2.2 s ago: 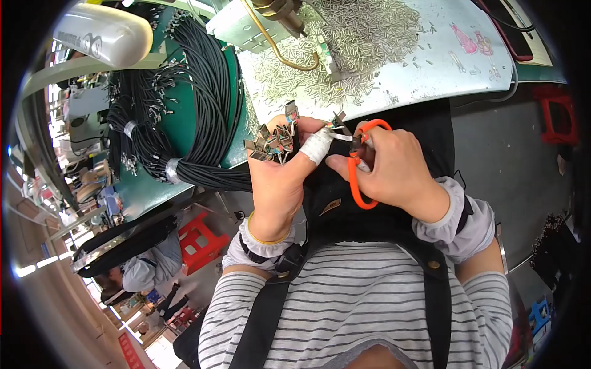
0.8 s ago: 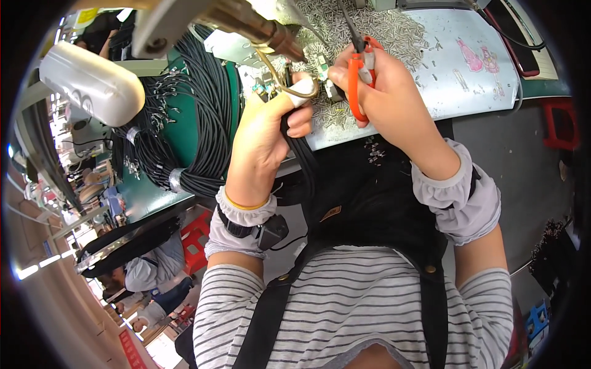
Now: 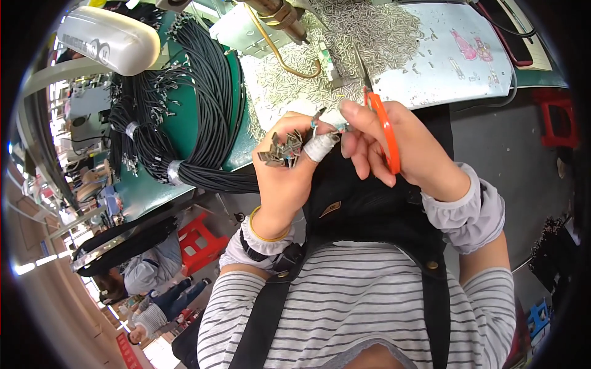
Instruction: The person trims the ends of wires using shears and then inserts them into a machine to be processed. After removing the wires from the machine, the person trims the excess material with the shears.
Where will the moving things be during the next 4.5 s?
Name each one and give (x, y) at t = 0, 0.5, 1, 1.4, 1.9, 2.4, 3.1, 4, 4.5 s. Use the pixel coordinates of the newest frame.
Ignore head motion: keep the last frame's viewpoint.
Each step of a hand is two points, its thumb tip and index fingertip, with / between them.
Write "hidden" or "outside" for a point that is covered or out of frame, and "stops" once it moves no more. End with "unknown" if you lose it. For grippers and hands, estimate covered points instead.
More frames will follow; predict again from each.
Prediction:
orange-handled shears: (375, 109) (371, 165) (373, 168) (393, 162) (368, 144) (351, 44) (344, 39) (383, 114) (384, 168)
bundle of black cables with metal connectors: (288, 150) (286, 140) (296, 158) (285, 149) (287, 121) (280, 74) (276, 72) (296, 147) (292, 142)
left hand: (325, 135)/(315, 123) (325, 140)/(319, 128) (328, 140)/(317, 127) (330, 149)/(326, 136) (322, 124)/(323, 116) (304, 64)/(307, 60) (306, 69)/(302, 64) (335, 137)/(330, 125) (332, 142)/(329, 130)
right hand: (350, 127)/(358, 137) (359, 140)/(354, 129) (357, 129)/(357, 126) (356, 150)/(373, 136) (353, 154)/(375, 154) (333, 53)/(337, 60) (330, 58)/(335, 60) (348, 135)/(358, 148) (373, 137)/(354, 123)

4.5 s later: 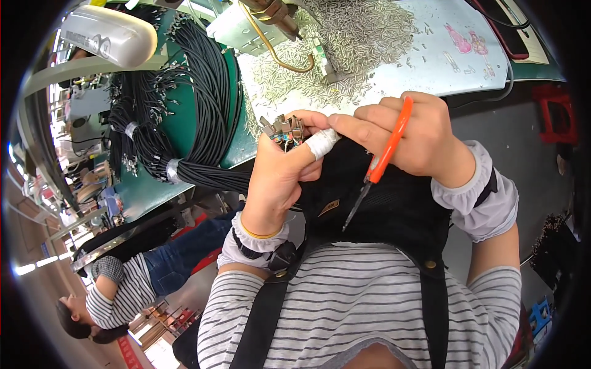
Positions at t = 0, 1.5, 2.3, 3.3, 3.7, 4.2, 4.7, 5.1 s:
orange-handled shears: (380, 161) (375, 148) (348, 41) (371, 70) (386, 106) (420, 173) (330, 185) (349, 171)
bundle of black cables with metal connectors: (288, 137) (280, 148) (276, 72) (271, 98) (274, 132) (243, 155) (276, 163) (292, 158)
left hand: (328, 136)/(324, 125) (327, 140)/(322, 126) (303, 61)/(304, 60) (306, 97)/(306, 88) (308, 129)/(313, 116) (274, 146)/(288, 116) (308, 177)/(311, 150) (279, 154)/(296, 138)
right hand: (368, 131)/(350, 117) (351, 155)/(371, 137) (332, 50)/(338, 59) (339, 78)/(341, 84) (348, 111)/(349, 130) (388, 160)/(381, 140) (309, 190)/(303, 177) (325, 160)/(328, 167)

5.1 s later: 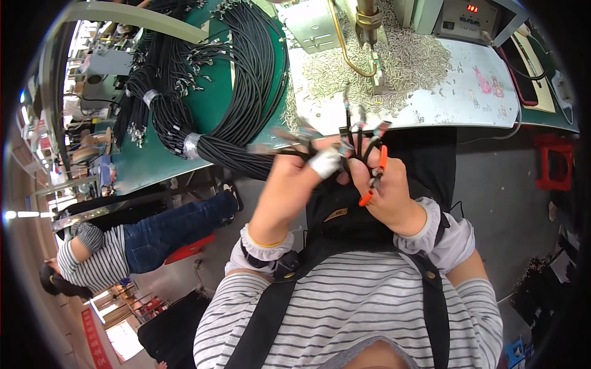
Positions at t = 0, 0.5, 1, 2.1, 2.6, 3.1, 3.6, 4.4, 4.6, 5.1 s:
orange-handled shears: (376, 175) (371, 168) (379, 173) (440, 140) (417, 125) (400, 168) (400, 182) (382, 156) (395, 157) (393, 60)
bundle of black cables with metal connectors: (328, 152) (337, 142) (335, 144) (353, 139) (339, 138) (342, 129) (338, 143) (326, 129) (327, 99) (328, 72)
left hand: (322, 144)/(337, 134) (353, 142)/(361, 131) (364, 147)/(372, 138) (380, 148)/(386, 141) (367, 142)/(361, 128) (366, 143)/(363, 134) (372, 149)/(367, 136) (367, 135)/(363, 124) (358, 110)/(357, 103) (351, 68)/(348, 68)
right hand: (356, 161)/(356, 169) (356, 161)/(356, 153) (355, 170)/(357, 168) (395, 138)/(390, 114) (393, 114)/(389, 151) (383, 140)/(386, 135) (398, 150)/(392, 139) (370, 161)/(389, 164) (373, 153)/(385, 164) (376, 64)/(377, 74)

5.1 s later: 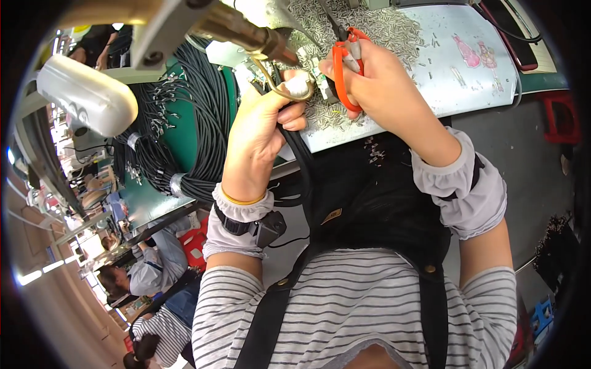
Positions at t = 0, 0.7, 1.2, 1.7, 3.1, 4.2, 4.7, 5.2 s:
orange-handled shears: (346, 54) (352, 59) (374, 148) (374, 129) (386, 174) (376, 153) (349, 55) (352, 56)
bundle of black cables with metal connectors: (273, 92) (272, 95) (302, 165) (290, 168) (299, 184) (278, 119) (268, 89) (266, 90)
left hand: (297, 79)/(296, 79) (300, 87)/(299, 84) (337, 156)/(337, 144) (326, 159)/(316, 145) (335, 169)/(326, 149) (308, 117)/(308, 108) (295, 80)/(294, 79) (300, 84)/(297, 81)
right hand: (327, 65)/(332, 75) (331, 68)/(336, 70) (337, 136)/(346, 133) (341, 158)/(351, 164) (352, 155)/(352, 150) (347, 153)/(365, 168) (329, 68)/(332, 73) (334, 68)/(334, 72)

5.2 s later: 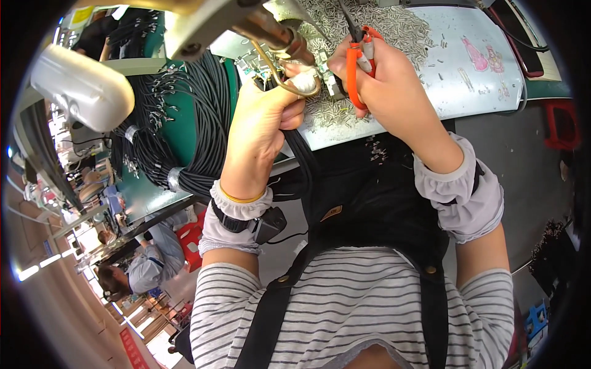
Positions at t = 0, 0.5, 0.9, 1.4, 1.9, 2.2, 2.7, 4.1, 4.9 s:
orange-handled shears: (359, 54) (400, 106) (393, 134) (360, 180) (382, 202) (401, 188) (385, 203) (377, 185) (396, 171)
bundle of black cables with metal connectors: (270, 85) (277, 143) (293, 160) (288, 153) (293, 159) (293, 169) (295, 182) (303, 197) (298, 179)
left hand: (305, 79)/(302, 76) (317, 136)/(321, 115) (338, 159)/(335, 140) (321, 155)/(318, 145) (330, 164)/(328, 156) (333, 171)/(327, 157) (331, 175)/(310, 149) (338, 193)/(305, 165) (335, 171)/(327, 158)
right hand: (341, 65)/(340, 69) (369, 110)/(367, 105) (354, 133)/(359, 140) (346, 150)/(346, 141) (364, 164)/(354, 158) (367, 162)/(361, 153) (359, 162)/(354, 159) (349, 166)/(353, 157) (355, 163)/(355, 155)

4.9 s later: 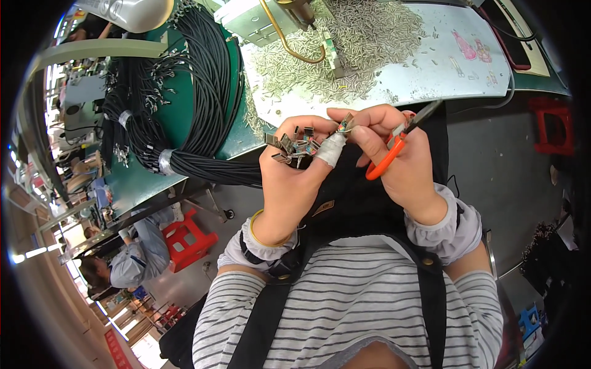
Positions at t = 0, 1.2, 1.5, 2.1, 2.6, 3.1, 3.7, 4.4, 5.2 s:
orange-handled shears: (397, 141) (356, 37) (355, 39) (384, 64) (379, 114) (355, 158) (391, 131) (364, 169) (353, 150)
bundle of black cables with metal connectors: (298, 149) (280, 61) (278, 61) (282, 88) (288, 128) (288, 121) (279, 141) (289, 139) (271, 122)
left hand: (335, 143)/(329, 129) (313, 53)/(309, 51) (310, 57)/(303, 54) (313, 86)/(316, 77) (323, 133)/(324, 125) (317, 129)/(317, 120) (320, 131)/(311, 122) (325, 135)/(318, 122) (315, 125)/(312, 113)
right hand: (357, 133)/(356, 126) (336, 47)/(341, 53) (334, 51)/(341, 54) (354, 66)/(359, 67) (351, 114)/(357, 121) (338, 129)/(342, 124) (360, 109)/(356, 90) (345, 128)/(347, 121) (337, 155)/(359, 159)

